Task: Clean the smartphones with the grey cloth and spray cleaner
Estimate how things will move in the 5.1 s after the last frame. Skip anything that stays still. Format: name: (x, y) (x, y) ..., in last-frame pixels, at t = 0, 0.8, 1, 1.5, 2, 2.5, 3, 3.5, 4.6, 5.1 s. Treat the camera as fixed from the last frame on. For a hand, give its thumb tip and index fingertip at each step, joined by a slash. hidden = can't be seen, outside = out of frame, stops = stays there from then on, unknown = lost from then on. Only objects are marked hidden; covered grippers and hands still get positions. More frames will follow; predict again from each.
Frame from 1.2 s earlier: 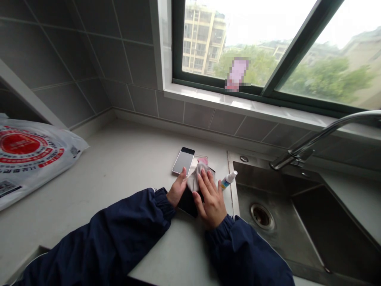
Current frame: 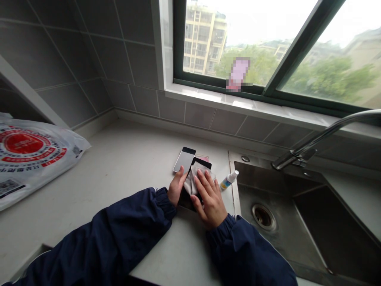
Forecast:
black smartphone: (195, 184) (187, 175) (189, 175) (192, 175) (188, 175) (190, 177) (198, 180) (198, 188) (189, 179) (189, 189)
grey cloth: (197, 180) (190, 191) (189, 191) (194, 190) (189, 192) (187, 194) (196, 185) (201, 178) (190, 188) (193, 181)
left hand: (184, 166)/(201, 166) (170, 160)/(195, 162) (173, 160)/(194, 161) (177, 161)/(197, 162) (172, 160)/(196, 163) (174, 163)/(200, 168) (185, 167)/(207, 173) (192, 173)/(208, 172) (183, 166)/(196, 166) (183, 173)/(196, 171)
right hand: (194, 196)/(194, 177) (191, 207)/(183, 198) (186, 210)/(179, 196) (189, 203)/(185, 186) (187, 209)/(180, 195) (183, 214)/(177, 194) (187, 204)/(190, 182) (192, 196)/(200, 175) (192, 201)/(186, 187) (193, 197)/(194, 176)

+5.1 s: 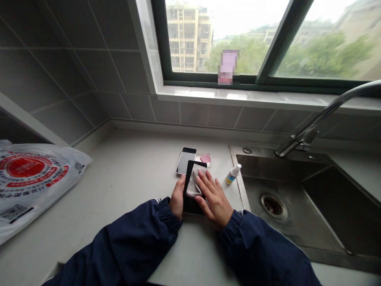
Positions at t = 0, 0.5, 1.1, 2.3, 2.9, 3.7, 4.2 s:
black smartphone: (194, 189) (199, 192) (199, 194) (198, 196) (199, 196) (195, 182) (189, 178)
grey cloth: (198, 180) (206, 175) (206, 176) (207, 177) (209, 176) (196, 189) (193, 192)
left hand: (186, 174)/(199, 170) (193, 176)/(206, 173) (194, 177)/(207, 175) (194, 176)/(206, 173) (196, 180)/(206, 173) (182, 169)/(200, 172) (172, 166)/(194, 167)
right hand: (199, 196)/(197, 176) (204, 190)/(210, 169) (201, 192)/(207, 170) (202, 193)/(204, 172) (202, 193)/(207, 171) (193, 207)/(187, 189) (195, 211)/(186, 204)

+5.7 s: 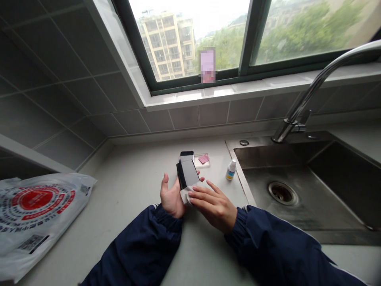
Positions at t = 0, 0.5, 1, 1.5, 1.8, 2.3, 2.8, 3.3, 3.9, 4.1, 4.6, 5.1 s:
black smartphone: (189, 180) (195, 181) (189, 179) (197, 184) (200, 190) (199, 191) (196, 188) (199, 190) (195, 188) (190, 185) (192, 185) (198, 192)
grey cloth: (192, 195) (192, 197) (192, 195) (196, 194) (198, 189) (199, 185) (197, 184) (199, 186) (198, 184) (196, 183) (195, 191) (198, 186)
left hand: (169, 173)/(191, 168) (173, 175)/(194, 170) (170, 173)/(189, 166) (177, 176)/(201, 174) (184, 177)/(202, 175) (196, 189)/(196, 174) (193, 186)/(188, 173) (195, 188)/(191, 177) (192, 185)/(189, 173) (187, 182)/(186, 168) (184, 179)/(191, 171) (184, 176)/(202, 174)
right hand: (199, 205)/(190, 202) (193, 211)/(186, 207) (199, 202)/(193, 204) (194, 208)/(189, 190) (197, 203)/(193, 185) (199, 199)/(195, 183) (200, 199)/(195, 190) (205, 194)/(197, 181) (208, 198)/(203, 197) (206, 207)/(201, 206) (197, 211)/(190, 195) (194, 212)/(190, 185)

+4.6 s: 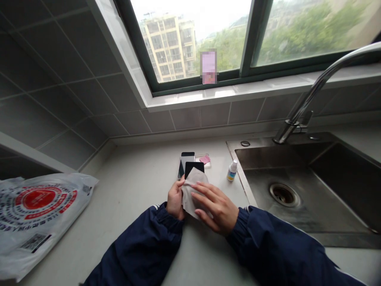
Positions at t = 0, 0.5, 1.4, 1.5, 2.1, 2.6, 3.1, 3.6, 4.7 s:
black smartphone: (193, 186) (200, 193) (200, 194) (198, 192) (199, 191) (196, 202) (197, 190) (193, 184) (194, 193)
grey cloth: (196, 191) (199, 187) (198, 188) (197, 190) (197, 196) (204, 185) (196, 194) (193, 197) (203, 180)
left hand: (186, 180)/(192, 172) (185, 177)/(203, 175) (180, 175)/(203, 175) (179, 174)/(204, 176) (179, 171)/(208, 180) (180, 173)/(206, 177) (177, 173)/(202, 175) (170, 171)/(198, 171) (174, 173)/(198, 171)
right hand: (198, 212)/(191, 196) (195, 212)/(191, 186) (195, 216)/(189, 191) (195, 219)/(188, 193) (193, 230)/(184, 205) (199, 204)/(194, 183) (191, 228)/(184, 201) (191, 237)/(181, 211) (200, 200)/(197, 179)

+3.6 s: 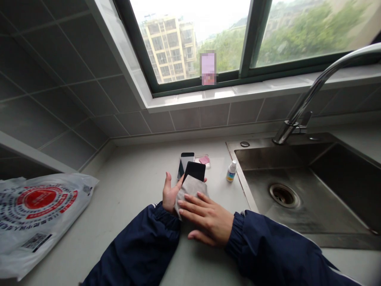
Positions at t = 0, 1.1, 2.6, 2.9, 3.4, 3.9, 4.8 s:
black smartphone: (192, 184) (193, 194) (196, 201) (197, 203) (196, 190) (193, 186) (196, 193)
grey cloth: (192, 197) (201, 180) (205, 183) (206, 184) (193, 194) (189, 199) (197, 189)
left hand: (170, 171)/(197, 172) (173, 174)/(197, 171) (179, 177)/(203, 175) (181, 178)/(205, 175) (175, 176)/(204, 179) (170, 174)/(202, 177) (176, 177)/(201, 174)
right hand: (189, 237)/(179, 211) (199, 200)/(196, 179) (200, 198)/(198, 176) (199, 199)/(198, 176) (191, 225)/(184, 197) (189, 237)/(178, 211) (196, 208)/(188, 189)

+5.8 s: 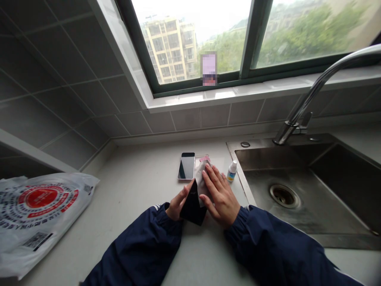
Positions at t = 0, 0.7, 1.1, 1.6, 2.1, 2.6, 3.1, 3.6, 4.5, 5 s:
black smartphone: (196, 199) (190, 185) (188, 181) (187, 183) (194, 185) (189, 181) (195, 186) (195, 188) (200, 199) (194, 189)
grey cloth: (204, 181) (195, 186) (187, 197) (192, 190) (191, 196) (191, 193) (193, 197) (196, 187) (206, 181) (202, 176)
left hand: (186, 185)/(202, 174) (171, 174)/(194, 169) (166, 173)/(195, 170) (167, 174)/(192, 168) (174, 177)/(198, 175) (169, 176)/(191, 169) (175, 178)/(203, 178) (177, 178)/(196, 174) (191, 189)/(201, 175) (179, 177)/(194, 169)
right hand: (203, 194)/(204, 171) (196, 211)/(189, 190) (191, 235)/(180, 211) (198, 209)/(188, 202) (194, 214)/(185, 208) (197, 209)/(188, 203) (191, 215)/(184, 208) (196, 206)/(189, 189) (212, 187)/(209, 168) (204, 196)/(200, 176)

